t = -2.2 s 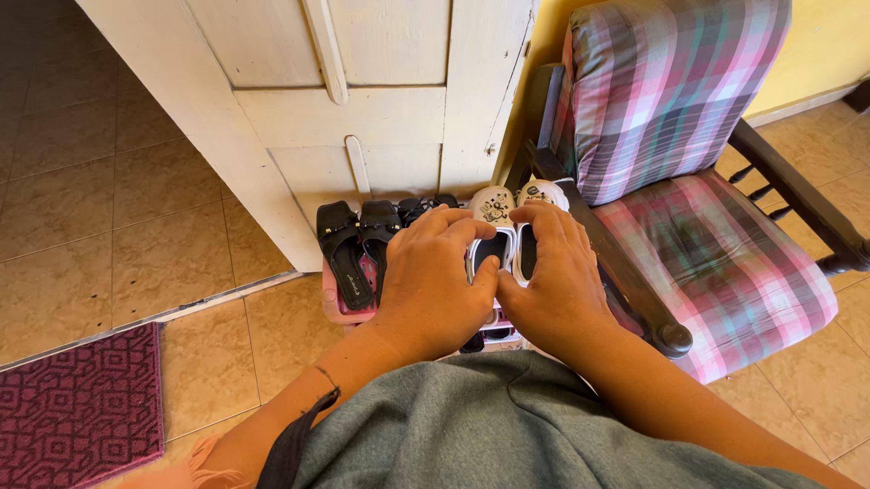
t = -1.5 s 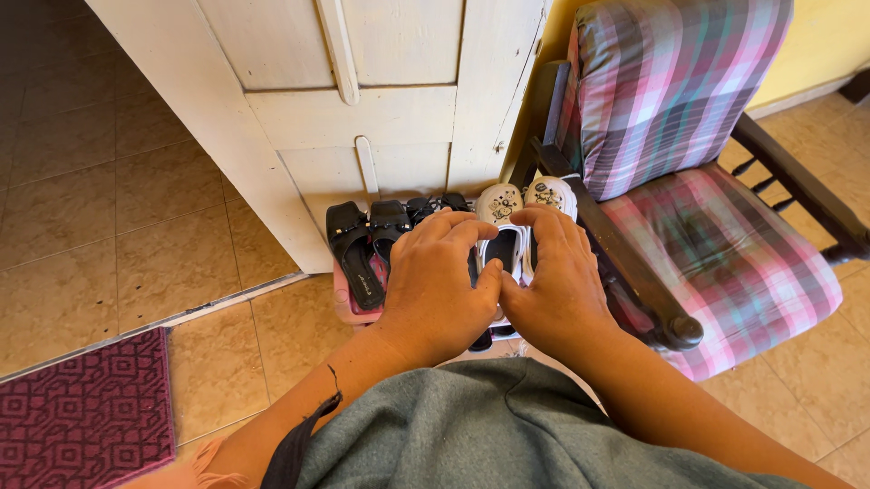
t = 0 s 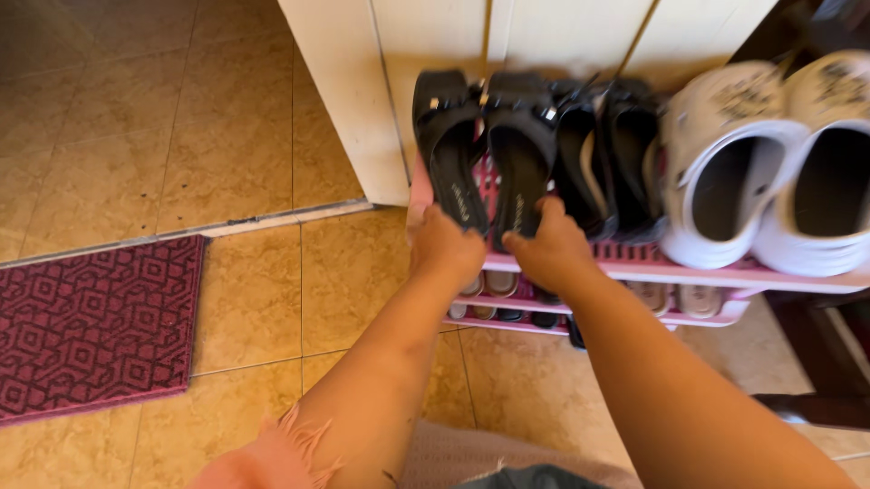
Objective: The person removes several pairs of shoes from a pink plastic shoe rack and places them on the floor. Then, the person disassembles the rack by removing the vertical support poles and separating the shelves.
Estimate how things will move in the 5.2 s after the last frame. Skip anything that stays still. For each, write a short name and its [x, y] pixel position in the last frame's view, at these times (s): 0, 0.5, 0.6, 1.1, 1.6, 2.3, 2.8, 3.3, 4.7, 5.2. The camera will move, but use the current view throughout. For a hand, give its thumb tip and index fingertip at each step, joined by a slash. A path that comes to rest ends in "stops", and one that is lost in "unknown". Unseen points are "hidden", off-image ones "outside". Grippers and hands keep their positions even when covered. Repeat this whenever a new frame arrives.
black slide with gold studs (left shoe): [450, 147] [441, 177] [425, 185] [264, 243] [265, 322] [287, 292] [309, 281] stops
black slide with gold studs (right shoe): [519, 152] [510, 187] [495, 196] [335, 235] [315, 294] [321, 280] [349, 273] stops
black flat with bow (left shoe): [582, 160] [582, 160] [582, 160] [582, 160] hidden hidden hidden hidden [511, 177] [365, 234]
black flat with bow (right shoe): [635, 159] [635, 159] [635, 159] [635, 159] hidden hidden hidden hidden [559, 166] [413, 204]
left hand: [469, 233]/[437, 214] [439, 227]/[443, 218] [423, 238]/[420, 223] [290, 315]/[269, 289] [271, 337]/[271, 354] [281, 320]/[289, 323] [303, 314]/[302, 311] [322, 309]/[314, 317] [548, 245]/[532, 198] [419, 269]/[375, 253]
right hand: [505, 237]/[544, 201] [506, 214]/[509, 209] [491, 224]/[503, 213] [347, 281]/[362, 247] [316, 303]/[319, 315] [321, 303]/[324, 305] [363, 306]/[367, 299] [355, 310]/[357, 307] [549, 205]/[563, 210] [420, 238]/[420, 249]

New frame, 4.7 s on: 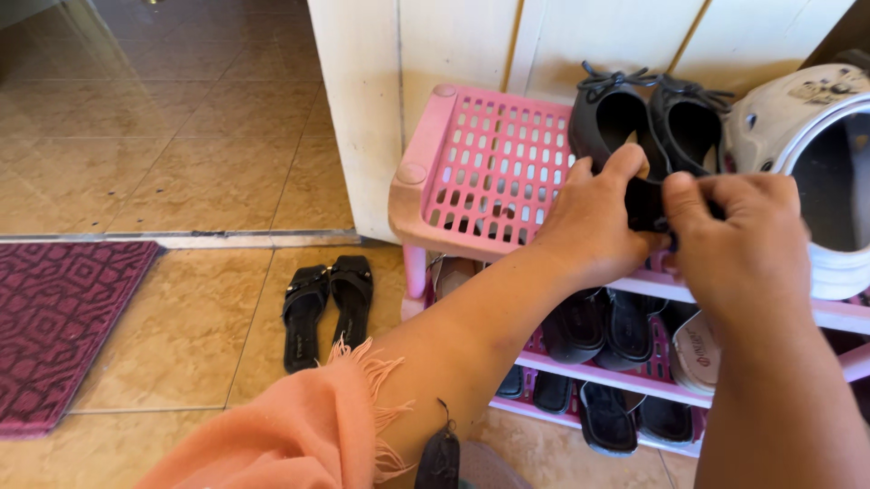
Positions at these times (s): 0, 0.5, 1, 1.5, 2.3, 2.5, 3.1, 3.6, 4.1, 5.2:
black flat with bow (left shoe): [614, 143] [401, 140] [149, 309] [186, 294] [202, 341] stops
black flat with bow (right shoe): [685, 136] [481, 123] [219, 324] [232, 300] [239, 326] stops
white clog with charms (left shoe): [809, 170] hidden hidden hidden hidden hidden [707, 169] [676, 199] [441, 42] [107, 451]
white clog with charms (right shoe): hidden hidden hidden hidden hidden hidden [822, 162] [784, 231] [559, 84] [173, 412]
left hand: [659, 247]/[639, 177] [482, 224]/[422, 177] [188, 354]/[146, 348] [218, 330]/[191, 321] [216, 165]/[221, 146] [326, 69]/[341, 57] [692, 189]/[667, 132] [622, 213]/[633, 156] [393, 124]/[386, 32] [92, 483]/[69, 453]
right hand: [675, 180]/[686, 197] [496, 169]/[496, 183] [211, 339]/[200, 333] [236, 329]/[225, 322] [247, 191]/[243, 168] [348, 112]/[349, 72] [820, 157]/outside [819, 264]/outside [573, 158]/[600, 99] [180, 414]/[197, 399]

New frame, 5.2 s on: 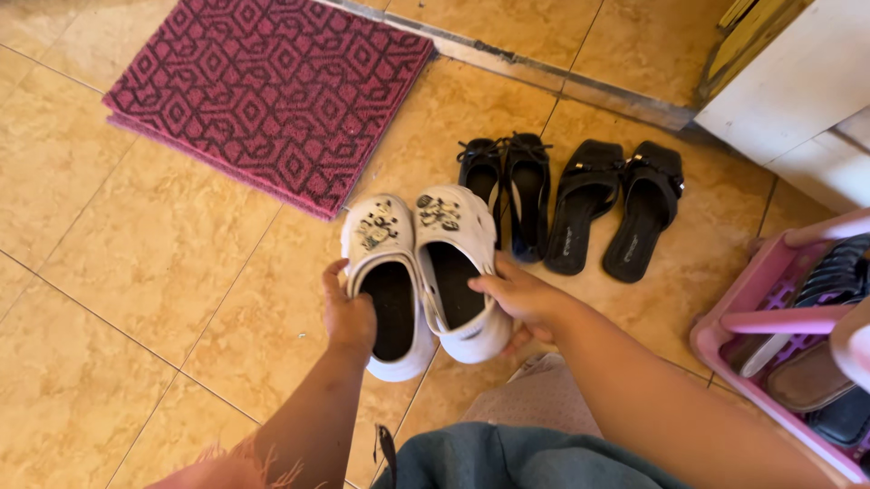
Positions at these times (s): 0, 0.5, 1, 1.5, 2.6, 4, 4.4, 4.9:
white clog with charms (left shoe): [387, 283] [369, 278] [387, 281] stops
white clog with charms (right shoe): [459, 272] [437, 242] stops
beige strap sandal (left shoe): hidden hidden outside outside [623, 331] [617, 188] stops
beige strap sandal (right shoe): hidden hidden outside outside [722, 376] [688, 218] stops
left hand: [365, 301]/[346, 261] [386, 293]/[352, 250] [794, 378]/[815, 328] outside [652, 400]/[628, 362] outside outside outside
right hand: [472, 282]/[475, 261] [466, 316]/[479, 287] outside outside [696, 420]/[697, 382] outside outside outside

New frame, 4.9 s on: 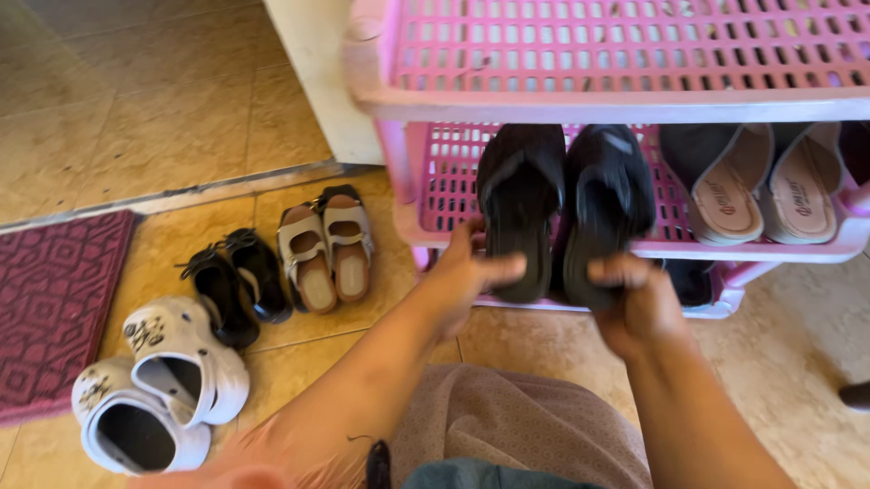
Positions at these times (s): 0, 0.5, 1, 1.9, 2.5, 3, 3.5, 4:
black textured slide (left shoe): [519, 211] [289, 337] [236, 367] [228, 345] stops
black textured slide (right shoe): [602, 213] [360, 303] [287, 332] [283, 318] stops
black mule with tan sole (left shoe): [718, 183] [718, 183] [718, 183] [718, 183] [690, 182] [656, 203] [510, 301] [313, 293]
black mule with tan sole (right shoe): [802, 183] [802, 183] [802, 183] [802, 183] [776, 178] [735, 195] [590, 285] [374, 271]
left hand: [521, 264]/[493, 225] [303, 406]/[282, 341] [249, 404]/[207, 375] [532, 276]/[533, 234] [701, 204]/[659, 199] [674, 223]/[674, 219] [531, 384]/[521, 325] [338, 346]/[310, 308]
right hand: [605, 268]/[586, 244] [369, 365]/[368, 323] [298, 373]/[305, 329] [570, 247]/[584, 232] [792, 189]/[809, 194] [731, 201]/[761, 196] [586, 347]/[568, 325] [378, 329]/[388, 293]

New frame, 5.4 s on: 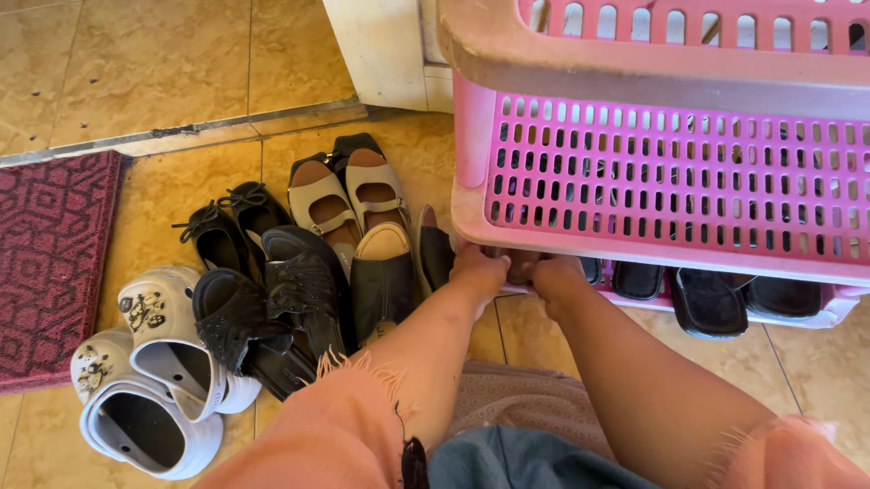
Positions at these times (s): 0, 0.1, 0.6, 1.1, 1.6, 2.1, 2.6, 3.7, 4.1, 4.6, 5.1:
black flower sandal (left shoe): [487, 253] [492, 254] [482, 377] [209, 412] [191, 445] [158, 404] stops
black flower sandal (right shoe): [522, 265] [523, 264] [549, 367] [268, 359] [228, 395] [209, 378] stops
dark sandal with wavy straps (left shoe): [589, 269] [589, 269] [589, 269] [589, 269] [589, 269] [589, 269] [589, 269] [576, 266] [538, 287] [314, 418] [202, 332]
dark sandal with wavy straps (right shoe): [638, 278] [638, 278] [638, 278] [638, 278] [638, 278] [638, 278] [638, 278] [612, 261] [602, 295] [408, 405] [291, 300]
left hand: [507, 263]/[480, 244] [514, 270]/[489, 245] [481, 431]/[500, 403] outside/[237, 471] outside [266, 451]/[259, 485] [508, 327]/[497, 303] [567, 240]/[559, 239] [553, 309]/[557, 296] outside/[355, 458] [252, 409]/[219, 386]
right hand: [523, 265]/[528, 256] [526, 278]/[524, 267] [545, 448]/[514, 417] outside/[297, 470] [284, 474]/[291, 468] [305, 376]/[305, 366] [595, 290]/[616, 276] [594, 256]/[596, 252] [612, 311]/[589, 305] [427, 487]/[395, 461] [290, 374]/[296, 349]

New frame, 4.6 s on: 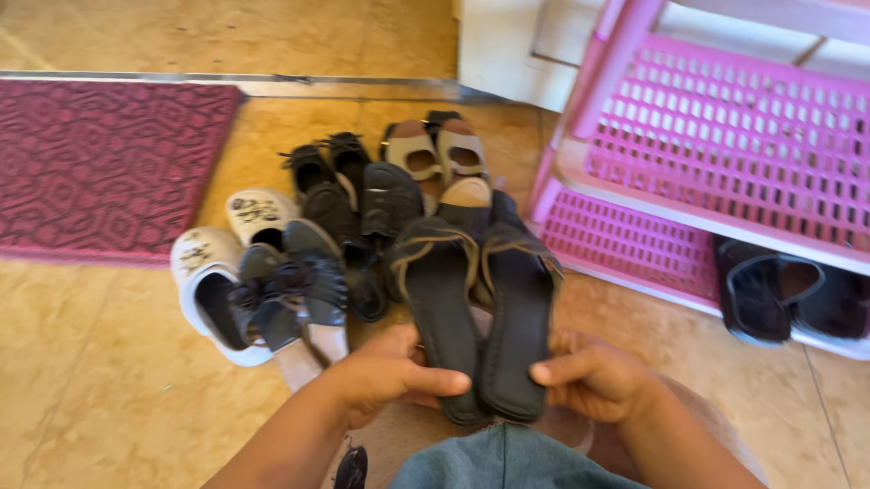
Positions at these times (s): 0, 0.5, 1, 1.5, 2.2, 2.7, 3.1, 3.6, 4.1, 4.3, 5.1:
dark sandal with wavy straps (left shoe): [438, 310] [327, 242] [324, 231] stops
dark sandal with wavy straps (right shoe): [518, 315] [399, 234] [388, 218] stops
wide black leather slipper (left shoe): [754, 292] [754, 292] [754, 292] [754, 292] [736, 292] [704, 290] [609, 279] [232, 313] [66, 439] [81, 453] [150, 429]
wide black leather slipper (right shoe): [832, 304] [832, 304] [832, 304] [832, 304] [828, 300] [807, 307] [731, 308] [324, 312] [85, 371] [108, 378] [157, 354]
left hand: [461, 382]/[468, 348] [366, 307]/[337, 285] [491, 277]/[477, 280] [734, 325]/[711, 310] [714, 290]/[704, 292] [665, 316]/[662, 313] [559, 322]/[555, 317] [242, 441]/[263, 377] outside/[157, 482] outside [230, 455]/[215, 481]
right hand: [538, 369]/[502, 356] [395, 290]/[398, 274] [499, 270]/[509, 259] [736, 316]/[763, 325] [835, 300]/[856, 311] [769, 345]/[760, 347] [683, 327]/[679, 346] [361, 391]/[372, 393] [174, 431]/[181, 420] [195, 420]/[198, 415] [230, 359]/[235, 354]

